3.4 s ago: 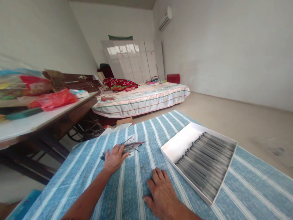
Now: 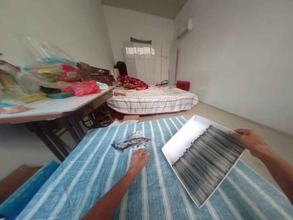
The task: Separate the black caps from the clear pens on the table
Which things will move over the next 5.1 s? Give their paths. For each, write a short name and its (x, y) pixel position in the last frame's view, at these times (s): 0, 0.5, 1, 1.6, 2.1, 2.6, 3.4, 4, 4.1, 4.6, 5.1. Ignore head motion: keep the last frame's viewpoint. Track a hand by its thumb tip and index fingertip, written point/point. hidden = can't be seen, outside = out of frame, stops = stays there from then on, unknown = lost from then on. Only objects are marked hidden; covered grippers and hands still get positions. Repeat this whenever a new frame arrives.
white shallow box tray: (202, 158) (178, 147) (146, 156) (100, 164) (115, 150) (203, 146) (217, 168) (215, 174) stops
pile of clear pens: (208, 162) (171, 166) (143, 192) (124, 216) (143, 195) (143, 190) (136, 187) (132, 188) (142, 194) (127, 199) (110, 198)
left hand: (149, 152)/(148, 149) (141, 155)/(148, 152) (134, 156)/(137, 152) (121, 163)/(127, 166) (130, 162)/(129, 169) (130, 164)/(127, 165) (181, 187)/(173, 175) outside/(172, 197) (139, 214)/(135, 186) (115, 207)/(108, 189) (103, 190)/(115, 169)
right hand: (230, 132)/(229, 135) (200, 120)/(202, 124) (157, 123)/(164, 122) (119, 139)/(128, 140) (137, 121)/(145, 119) (226, 122)/(229, 126) (245, 157)/(249, 163) (161, 173)/(165, 178) (155, 173)/(163, 175) (138, 191)/(145, 179) (123, 196)/(127, 188)

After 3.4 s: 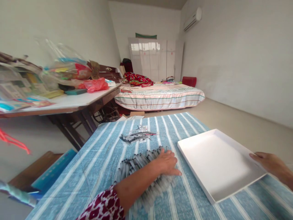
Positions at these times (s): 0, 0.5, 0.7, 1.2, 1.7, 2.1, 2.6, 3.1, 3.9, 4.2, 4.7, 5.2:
pile of clear pens: (142, 174) (134, 177) (143, 182) (130, 186) (115, 183) (128, 183) (130, 182) (131, 183) (129, 181) (128, 181) (129, 176) (120, 174)
left hand: (183, 176)/(176, 166) (173, 211)/(174, 183) (144, 195)/(140, 172) (123, 188)/(118, 174) (113, 173)/(123, 157) (118, 170)/(125, 154) (116, 167)/(115, 158) (117, 174)/(117, 164) (113, 164)/(112, 162) (114, 185)/(108, 167) (131, 199)/(133, 172) (139, 211)/(145, 184)
right hand: (249, 153)/(254, 159) (164, 163)/(168, 168) (159, 163)/(166, 165) (144, 176)/(150, 168) (130, 180)/(133, 174) (149, 172)/(152, 162) (154, 171)/(155, 160) (151, 174)/(154, 162) (157, 173)/(161, 167) (157, 181)/(163, 183) (156, 178)/(156, 183) (156, 182)/(156, 182)

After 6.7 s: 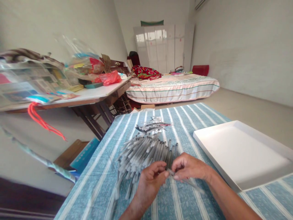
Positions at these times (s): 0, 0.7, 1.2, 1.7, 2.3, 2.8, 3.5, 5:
clear pen: (185, 180) (170, 170) (170, 175) (166, 181) (166, 181) (166, 181) (163, 186) (139, 165)
left hand: (168, 172)/(168, 167) (172, 173)/(171, 178) (171, 181)/(169, 183) (171, 179)/(169, 186) (169, 181)/(167, 184) (169, 181)/(168, 185) (169, 183)/(168, 186) (143, 166)/(142, 168)
right hand: (174, 181)/(174, 178) (169, 165)/(169, 165) (173, 150)/(180, 166) (174, 161)/(175, 167) (173, 162)/(178, 169) (174, 163)/(175, 168) (176, 168)/(177, 167) (186, 156)/(188, 159)

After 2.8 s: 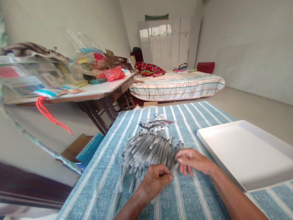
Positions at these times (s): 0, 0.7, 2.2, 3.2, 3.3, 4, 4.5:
clear pen: (168, 177) (166, 182) (144, 160) (150, 153) (151, 155) (122, 186) (98, 187)
black ink refill: hidden hidden (181, 166) hidden hidden (178, 177) (178, 177)
left hand: (172, 177)/(170, 180) (172, 179)/(171, 181) (147, 161)/(146, 164) (154, 146)/(153, 149) (145, 142)/(145, 146) (133, 169)/(129, 178) (108, 180)/(104, 188)
right hand: (177, 160)/(178, 165) (180, 165)/(180, 164) (189, 154)/(191, 157) (155, 162)/(157, 172) (153, 172)/(157, 181) (177, 187)/(181, 185) (189, 158)/(192, 161)

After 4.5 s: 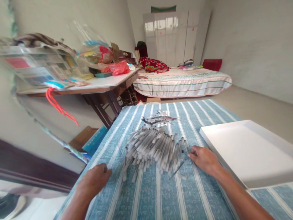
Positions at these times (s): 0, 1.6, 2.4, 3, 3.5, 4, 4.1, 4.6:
pile of clear pens: (153, 150) (160, 146) stops
clear pen: (104, 174) hidden (114, 176) stops
clear pen: (189, 153) (189, 153) (191, 153) (166, 174) (157, 165) (110, 139) (133, 149) (170, 184)
left hand: (112, 169)/(108, 176) (155, 136)/(147, 134) (161, 145)/(159, 144) (159, 151)/(162, 152) (150, 145)/(152, 146) (116, 129)/(120, 132) (128, 136)/(134, 138) (172, 187)/(170, 200)
right hand: (190, 154)/(193, 157) (187, 152)/(186, 151) (193, 158)/(193, 161) (163, 172)/(166, 183) (155, 168)/(157, 180) (157, 189)/(162, 191) (160, 184)/(163, 180) (171, 168)/(181, 183)

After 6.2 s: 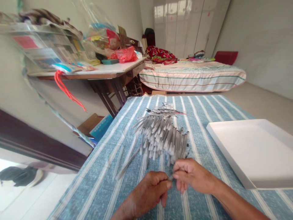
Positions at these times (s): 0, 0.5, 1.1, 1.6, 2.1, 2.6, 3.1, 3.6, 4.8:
clear pen: (168, 180) (166, 180) (142, 176) (115, 160) (120, 161) stops
black ink refill: hidden hidden (171, 165) (169, 168) (167, 170) stops
black pen cap: hidden hidden hidden hidden (194, 166) (194, 176) (194, 176) (194, 176) hidden
clear pen: hidden hidden hidden hidden hidden hidden (187, 148) (188, 144) (171, 176)
left hand: (171, 184)/(167, 197) (171, 182)/(165, 196) (153, 175)/(149, 189) (117, 152)/(113, 161) (119, 151)/(114, 156) (131, 149)/(130, 152) (150, 154)/(149, 159) (167, 160)/(166, 168) (170, 181)/(168, 195)
right hand: (172, 174)/(177, 180) (177, 173)/(177, 171) (188, 159)/(189, 160) (184, 169)/(187, 172) (191, 170)/(192, 174) (185, 153)/(187, 156) (187, 153)/(189, 158) (188, 150)/(188, 153) (177, 172)/(184, 184)

